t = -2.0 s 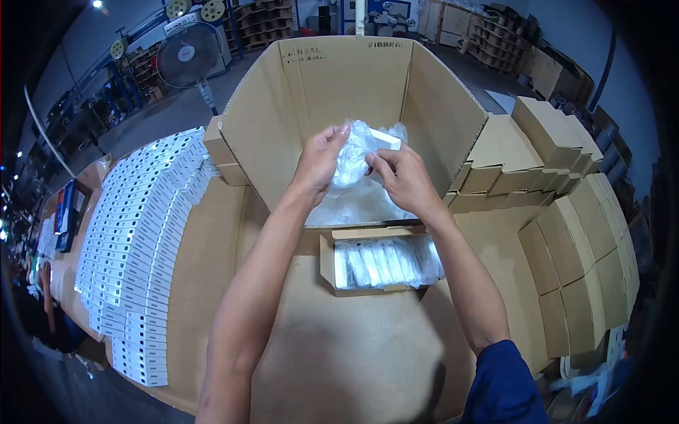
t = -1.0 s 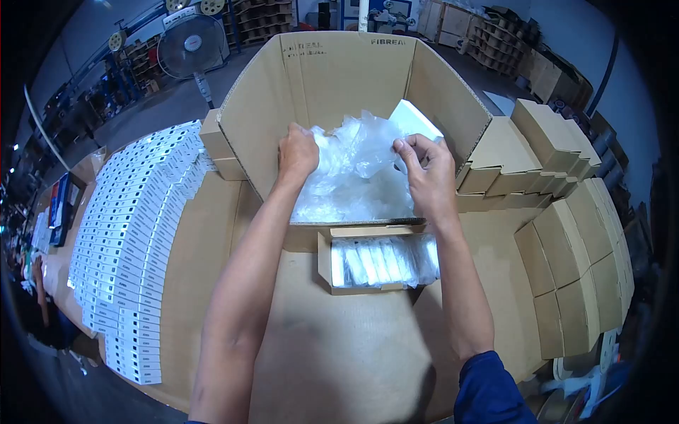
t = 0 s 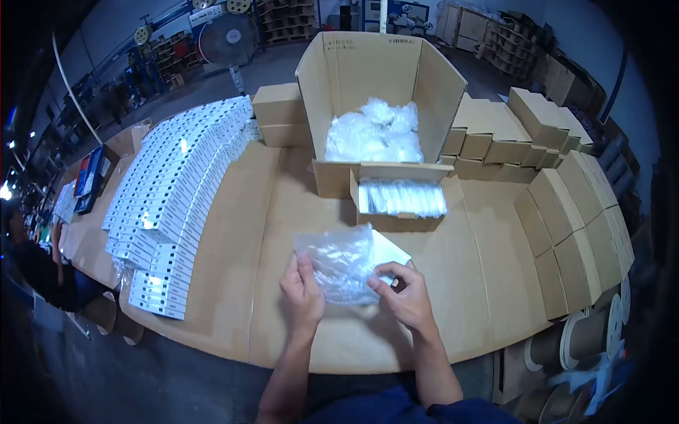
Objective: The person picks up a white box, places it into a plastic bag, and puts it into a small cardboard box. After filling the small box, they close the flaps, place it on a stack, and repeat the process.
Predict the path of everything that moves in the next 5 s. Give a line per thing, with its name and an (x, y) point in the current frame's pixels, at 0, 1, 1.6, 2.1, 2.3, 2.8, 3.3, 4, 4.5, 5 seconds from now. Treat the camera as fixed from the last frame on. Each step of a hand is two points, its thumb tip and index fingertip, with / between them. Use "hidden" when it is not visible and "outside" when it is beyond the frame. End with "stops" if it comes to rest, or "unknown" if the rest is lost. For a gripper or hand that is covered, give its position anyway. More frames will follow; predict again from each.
small white box with logo: (388, 254) (388, 276) (383, 293) (386, 279) (401, 271) (367, 259) (361, 269) (345, 278) (349, 289) (352, 289)
clear plastic bag: (337, 265) (363, 304) (355, 305) (349, 285) (349, 292) (355, 304) (354, 303) (346, 301) (347, 293) (350, 290)
left hand: (303, 253)/(313, 259) (350, 298)/(348, 292) (345, 284)/(338, 279) (362, 307)/(342, 275) (359, 309)/(340, 283) (361, 312)/(344, 291) (360, 310)/(343, 290) (323, 290)/(334, 279) (319, 287)/(335, 277) (320, 291)/(329, 271)
right hand: (368, 278)/(372, 277) (374, 299)/(376, 293) (371, 316)/(376, 312) (376, 303)/(378, 298) (406, 290)/(395, 289) (386, 265)/(405, 249) (378, 268)/(373, 260) (373, 265)/(365, 251) (376, 279)/(373, 278) (381, 277)/(379, 278)

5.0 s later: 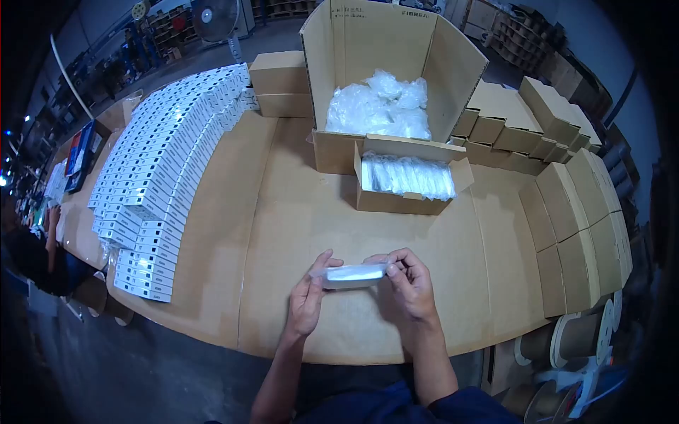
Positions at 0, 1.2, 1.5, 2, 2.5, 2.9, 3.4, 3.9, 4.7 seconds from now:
small white box with logo: (353, 276) (349, 280) (352, 275) (346, 274) (378, 159) (377, 161) (376, 160) (368, 171) (347, 243)
clear plastic bag: (350, 277) (346, 279) (349, 277) (343, 275) (377, 158) (376, 159) (376, 159) (368, 171) (347, 243)
small brown cardboard box: (406, 181) (406, 181) (406, 181) (406, 181) (406, 181) (406, 181) (406, 181) (406, 181) (389, 240)
left hand: (317, 276)/(327, 254) (314, 266)/(325, 259) (337, 283)/(335, 260) (336, 284)/(340, 269) (344, 205)/(357, 166) (341, 201)/(344, 170) (342, 200)/(341, 152) (361, 192)/(340, 162) (341, 200)/(338, 193)
right hand: (386, 264)/(383, 264) (356, 290)/(353, 273) (358, 284)/(358, 267) (371, 286)/(366, 275) (389, 179)/(396, 160) (377, 182)/(382, 163) (362, 203)/(376, 170) (412, 203)/(439, 183) (463, 241)/(459, 242)

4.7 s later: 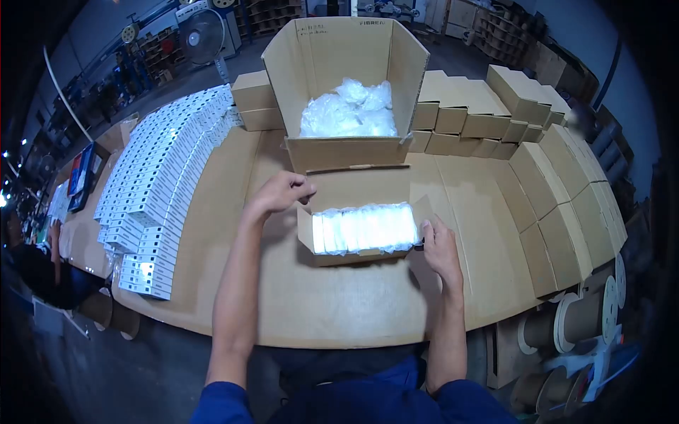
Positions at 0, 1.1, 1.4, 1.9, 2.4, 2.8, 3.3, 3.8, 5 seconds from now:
left hand: (311, 195)/(310, 190) (352, 256)/(318, 192) (353, 249)/(320, 190) (352, 245)/(304, 197) (331, 250)/(320, 236) (329, 257)/(331, 247) (344, 264)/(353, 250) (349, 266)/(347, 259) (350, 260)/(342, 259)
right hand: (427, 222)/(426, 224) (372, 256)/(399, 221) (372, 255)/(399, 223) (365, 243)/(401, 212) (366, 270)/(373, 256) (393, 258)/(396, 253) (390, 260)/(389, 252) (370, 263)/(372, 258) (366, 260)/(380, 256)

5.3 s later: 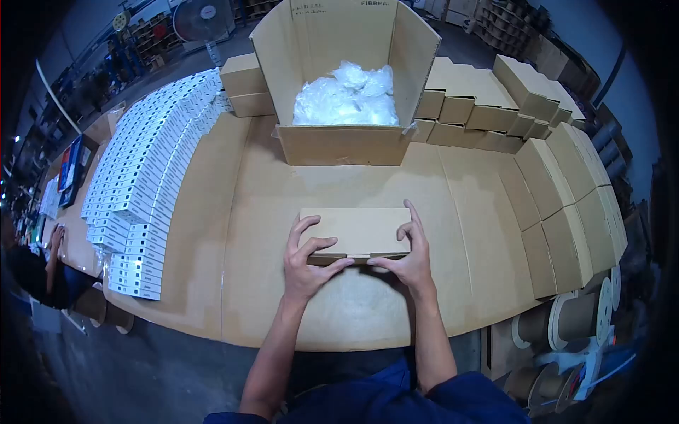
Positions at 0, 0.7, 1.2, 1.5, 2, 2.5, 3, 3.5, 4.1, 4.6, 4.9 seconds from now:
small brown cardboard box: (355, 233) (357, 237) (523, 170) (550, 160) (555, 163) stops
small brown cardboard box: (522, 86) (522, 86) (522, 86) (522, 86) (522, 86) (523, 83) (515, 73) (527, 41) (368, 243) (346, 250) (348, 256)
left hand: (347, 260)/(331, 242) (319, 264)/(313, 239) (494, 153)/(493, 133) (535, 133)/(539, 122) (538, 133)/(540, 131) (514, 57)/(506, 72) (517, 54)/(507, 73) (522, 25)/(521, 33) (325, 282)/(324, 217) (290, 233)/(282, 228) (325, 276)/(299, 242)
right hand: (368, 259)/(401, 237) (395, 272)/(425, 231) (550, 216)/(579, 205) (568, 192)/(587, 196) (569, 198)/(584, 199) (535, 102)/(549, 92) (521, 84)/(542, 77) (562, 103)/(581, 90) (394, 271)/(426, 209) (377, 295)/(409, 229) (377, 272)/(389, 235)

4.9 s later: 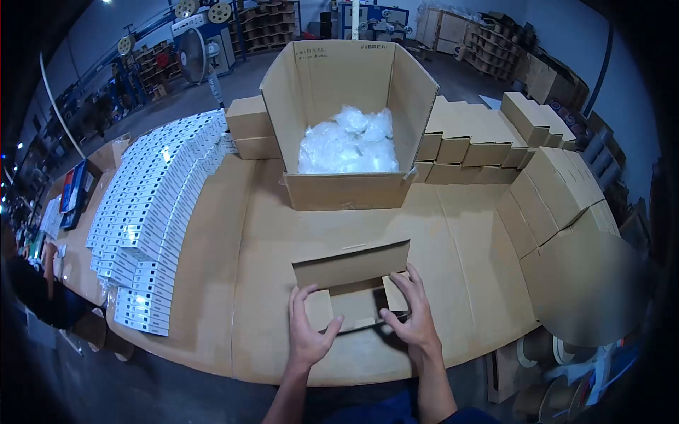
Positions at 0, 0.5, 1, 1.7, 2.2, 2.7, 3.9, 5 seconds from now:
small brown cardboard box: (355, 298) (366, 218) (369, 208) stops
small white box with logo: hidden hidden hidden hidden (122, 252) (131, 265) (380, 109) (367, 237)
clear plastic bag: hidden hidden hidden hidden hidden hidden (335, 130) (329, 264)
left hand: (335, 317)/(309, 287) (346, 221)/(327, 204) (329, 199)/(320, 198) (248, 291)/(231, 275) (131, 266)/(119, 246) (133, 273)/(125, 258) (323, 132)/(319, 130) (288, 251)/(281, 243)
right hand: (384, 312)/(394, 277) (392, 228)/(406, 196) (432, 202)/(448, 183) (327, 261)/(325, 239) (153, 246)/(128, 233) (157, 246)/(133, 225) (371, 125)/(368, 115) (357, 262)/(357, 269)

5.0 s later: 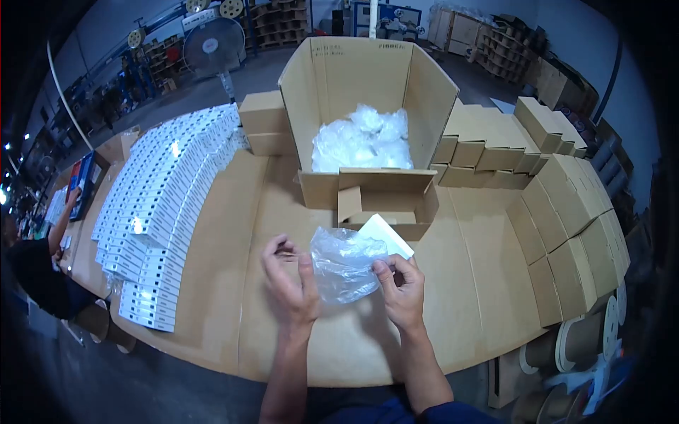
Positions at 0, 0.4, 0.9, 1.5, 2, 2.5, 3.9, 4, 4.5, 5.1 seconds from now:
small white box with logo: (384, 240) (388, 270) (396, 278) (395, 280) (393, 287) (396, 288) (381, 294) (380, 294) (343, 296) (345, 301)
clear plastic bag: (345, 265) (362, 297) (365, 313) (363, 303) (367, 315) (354, 300) (359, 319) (360, 320) (344, 323) (342, 317)
left hand: (305, 252)/(297, 243) (369, 296)/(361, 283) (362, 293)/(354, 283) (366, 304)/(362, 280) (368, 292)/(375, 271) (325, 268)/(293, 238) (365, 328)/(352, 303) (366, 329)/(350, 301) (316, 304)/(331, 294) (311, 303)/(321, 286)
right hand: (373, 264)/(373, 271) (370, 299)/(378, 295) (377, 307)/(388, 301) (374, 306)/(384, 301) (376, 311)/(382, 302) (379, 313)/(386, 313) (392, 288)/(407, 271) (386, 287)/(399, 272) (377, 295)/(378, 277) (372, 306)/(373, 301)

